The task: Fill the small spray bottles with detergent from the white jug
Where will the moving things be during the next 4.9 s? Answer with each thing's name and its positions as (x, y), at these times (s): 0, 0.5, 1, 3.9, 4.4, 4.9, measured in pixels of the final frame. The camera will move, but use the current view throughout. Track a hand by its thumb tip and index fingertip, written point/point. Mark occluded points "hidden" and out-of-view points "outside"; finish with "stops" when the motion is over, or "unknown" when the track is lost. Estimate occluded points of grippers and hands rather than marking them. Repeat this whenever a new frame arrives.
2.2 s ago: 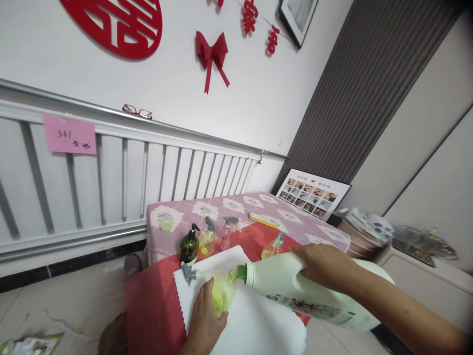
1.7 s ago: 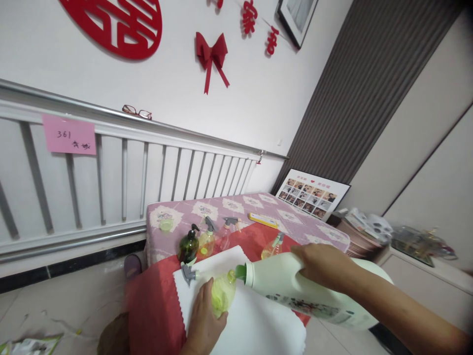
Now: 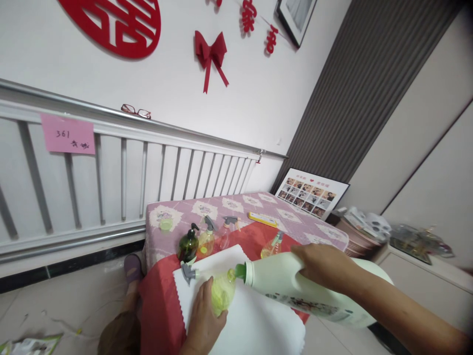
white detergent jug: (313, 288) (314, 289) (314, 289) (256, 257) stops
grey spray head with pale green trigger: (188, 272) (188, 272) (188, 272) (208, 249) (284, 236) (264, 251)
right hand: (310, 268)/(298, 264) (310, 268)/(299, 265) (310, 268)/(299, 265) (212, 261)/(209, 252) (272, 248)/(272, 244) (254, 263)/(254, 257)

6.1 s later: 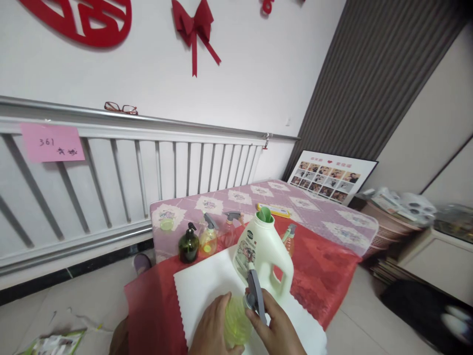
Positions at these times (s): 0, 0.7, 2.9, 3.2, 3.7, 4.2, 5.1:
yellow-green spray bottle: (238, 319) (237, 321) (241, 331) (244, 330) (243, 336) (242, 332) (242, 324)
grey spray head with pale green trigger: (255, 291) (254, 296) (251, 308) (240, 304) (242, 303) (240, 299) (241, 298)
left hand: (231, 351)/(225, 295) (234, 353)/(227, 294) (246, 314)/(245, 302) (243, 315)/(251, 300) (250, 315)/(245, 301) (237, 303)/(238, 294) (244, 313)/(242, 299)
right hand: (247, 305)/(242, 293) (240, 303)/(245, 297) (238, 308)/(241, 304) (238, 316)/(240, 288) (245, 311)/(238, 290) (235, 311)/(240, 305) (242, 313)/(241, 293)

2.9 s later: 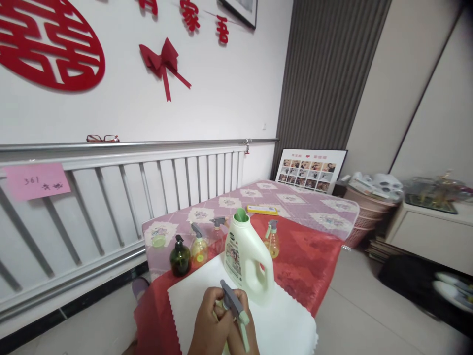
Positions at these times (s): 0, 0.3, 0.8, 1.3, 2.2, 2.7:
grey spray head with pale green trigger: (234, 303) (225, 301) (225, 300) stops
left hand: (229, 309)/(229, 298) (226, 310)/(234, 295) (228, 307)/(227, 297) (220, 300)/(224, 293) (228, 308)/(228, 296) (223, 308)/(221, 296)
right hand: (221, 304)/(224, 301) (225, 314)/(227, 287) (229, 307)/(224, 289) (221, 309)/(226, 302) (226, 309)/(226, 291) (226, 310)/(223, 295)

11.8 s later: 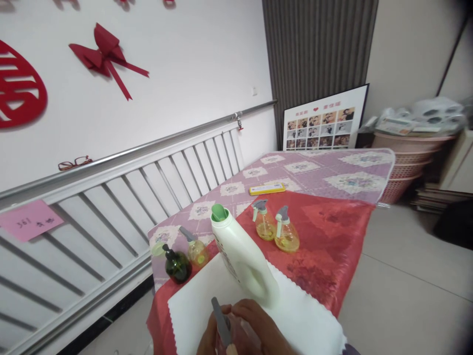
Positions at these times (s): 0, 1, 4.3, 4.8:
pink spray bottle: (233, 335) (232, 337) (230, 335) (221, 350)
right hand: (238, 343)/(227, 311) (227, 334)/(221, 327) (219, 338)/(227, 325) (213, 330)/(214, 307)

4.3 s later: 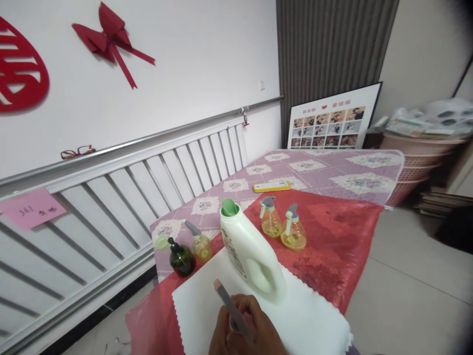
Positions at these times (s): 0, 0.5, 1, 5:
pink spray bottle: (240, 330) (235, 346) (238, 344) (232, 318)
grey spray head with pink trigger: (232, 310) (233, 315) (240, 308) (181, 296)
right hand: (230, 333)/(237, 320) (226, 326)/(225, 303) (234, 325)/(232, 306) (256, 262)/(260, 252)

